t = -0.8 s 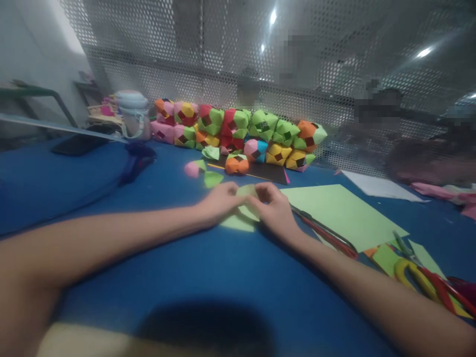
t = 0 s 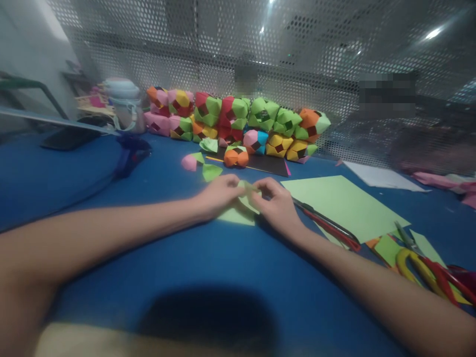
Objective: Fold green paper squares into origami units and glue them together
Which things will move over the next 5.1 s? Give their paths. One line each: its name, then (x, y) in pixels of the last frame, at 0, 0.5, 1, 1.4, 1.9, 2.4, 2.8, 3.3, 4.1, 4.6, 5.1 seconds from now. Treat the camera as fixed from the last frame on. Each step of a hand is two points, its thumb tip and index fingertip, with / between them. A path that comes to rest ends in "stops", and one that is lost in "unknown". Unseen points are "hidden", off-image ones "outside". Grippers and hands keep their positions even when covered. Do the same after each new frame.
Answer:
pale green folded paper square: (246, 196) (247, 195) (247, 196) (249, 196) (248, 197) (250, 199) (250, 199) (248, 209) (248, 195) (247, 189) (246, 190)
left hand: (247, 193)/(240, 192) (246, 193)/(238, 192) (245, 192)/(237, 191) (246, 193)/(238, 193) (246, 191)/(239, 192) (249, 194)/(245, 191) (256, 193)/(248, 191) (252, 197)/(246, 200) (248, 190)/(242, 192) stops

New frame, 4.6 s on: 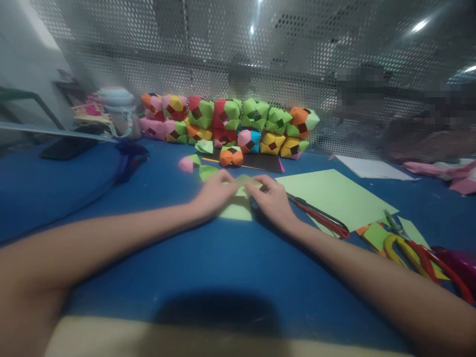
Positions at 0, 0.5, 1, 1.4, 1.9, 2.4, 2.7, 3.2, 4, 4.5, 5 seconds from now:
pale green folded paper square: (242, 186) (241, 188) (241, 190) (240, 190) (242, 191) (244, 197) (244, 197) (243, 193) (245, 196) (243, 195) (242, 193)
left hand: (242, 186)/(235, 188) (245, 190)/(236, 189) (245, 189)/(242, 189) (244, 190)/(242, 189) (247, 190)/(244, 190) (245, 194)/(243, 197) (246, 195)/(244, 195) (248, 188)/(245, 191) (251, 191)/(245, 197) (250, 185)/(242, 193) (243, 183)/(242, 187)

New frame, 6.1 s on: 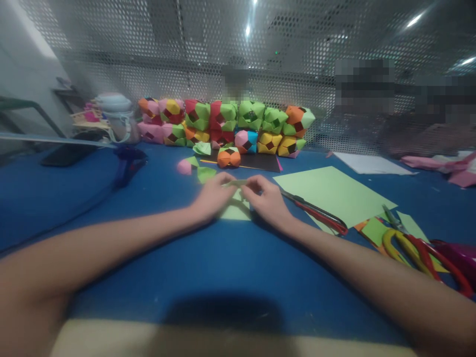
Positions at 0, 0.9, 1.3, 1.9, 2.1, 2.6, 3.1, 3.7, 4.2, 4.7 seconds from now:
pale green folded paper square: (238, 189) (241, 195) (242, 195) (242, 194) (242, 196) (243, 202) (243, 202) (237, 191) (237, 195) (237, 196)
left hand: (237, 188)/(237, 188) (243, 185)/(242, 191) (243, 185)/(243, 192) (244, 187)/(241, 194) (245, 189)/(240, 195) (246, 196)/(240, 199) (244, 196)/(239, 197) (241, 188)/(237, 188) (242, 186)/(241, 187) (241, 180)/(246, 186)

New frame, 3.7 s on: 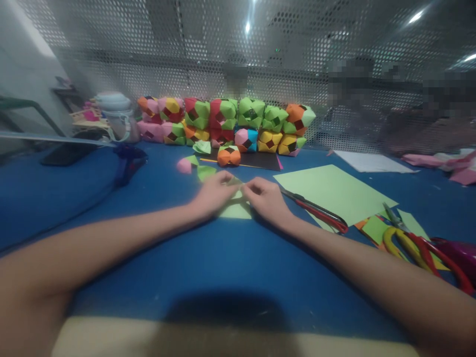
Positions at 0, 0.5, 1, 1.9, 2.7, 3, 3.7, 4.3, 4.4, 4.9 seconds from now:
pale green folded paper square: (237, 189) (237, 193) (237, 194) hidden (201, 148) (223, 172) (229, 187) (234, 188) stops
bright green origami unit: (205, 173) (205, 173) (205, 173) (205, 173) (217, 169) (242, 173) (239, 181) (243, 174) stops
right hand: (245, 187)/(245, 196) (244, 187)/(245, 195) (245, 186)/(244, 195) (243, 180)/(237, 176) (225, 169)/(224, 170) (244, 176)/(245, 173) (245, 181)/(246, 179) (248, 180)/(249, 180) (248, 180)/(249, 180) (245, 182)/(246, 183)

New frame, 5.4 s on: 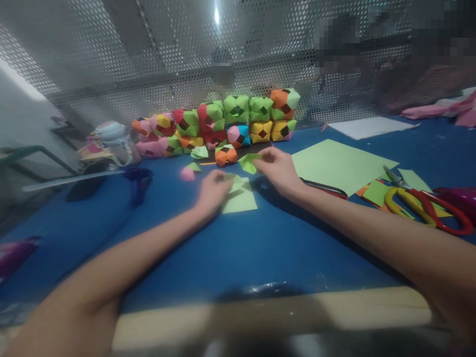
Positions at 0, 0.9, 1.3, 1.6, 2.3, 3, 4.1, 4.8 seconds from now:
pale green folded paper square: (237, 183) (234, 186) (235, 187) (239, 189) (240, 194) (238, 189) (235, 187) (240, 191)
bright green origami unit: (249, 163) (241, 183) (241, 183) (237, 180) stops
left hand: (233, 183)/(229, 181) (233, 184)/(231, 181) (236, 182)/(232, 180) (239, 185)/(232, 182) (239, 188)/(236, 184) (236, 184)/(232, 181) (233, 183)/(231, 182) (242, 186)/(241, 185)
right hand: (253, 164)/(255, 163) (246, 179)/(247, 178) (247, 180)/(247, 178) (244, 181)/(245, 182) (241, 181)/(242, 184) (241, 181)/(240, 186) (244, 184)/(246, 190) (243, 182)/(239, 185)

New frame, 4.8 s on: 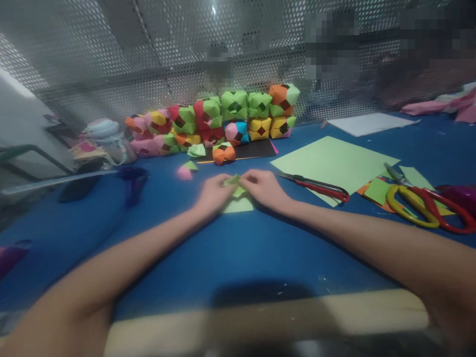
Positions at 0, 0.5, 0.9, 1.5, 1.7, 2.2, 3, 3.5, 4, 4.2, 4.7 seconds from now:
pale green folded paper square: (238, 190) (235, 186) (237, 192) (235, 188) (233, 186) (235, 182) (235, 188) (241, 189) (243, 193) (208, 226) (154, 244)
bright green origami unit: (234, 180) (235, 181) (234, 180) (235, 182) (233, 181) (230, 178) (233, 178) (238, 182) (237, 186) (203, 214) (153, 232)
left hand: (241, 185)/(239, 185) (235, 180)/(239, 182) (240, 182)/(240, 179) (235, 179)/(232, 182) (233, 178)/(229, 181) (230, 178)/(222, 181) (237, 179)/(233, 183) (240, 188)/(237, 186) (234, 191)/(230, 191) (198, 219)/(196, 215) (147, 234)/(147, 232)
right hand: (241, 181)/(237, 185) (239, 180)/(238, 182) (241, 182)/(240, 188) (242, 181)/(239, 185) (240, 178)/(241, 186) (240, 170)/(241, 183) (241, 182)/(245, 188) (239, 184)/(249, 195) (186, 168)/(187, 168) (132, 194)/(144, 189) unknown

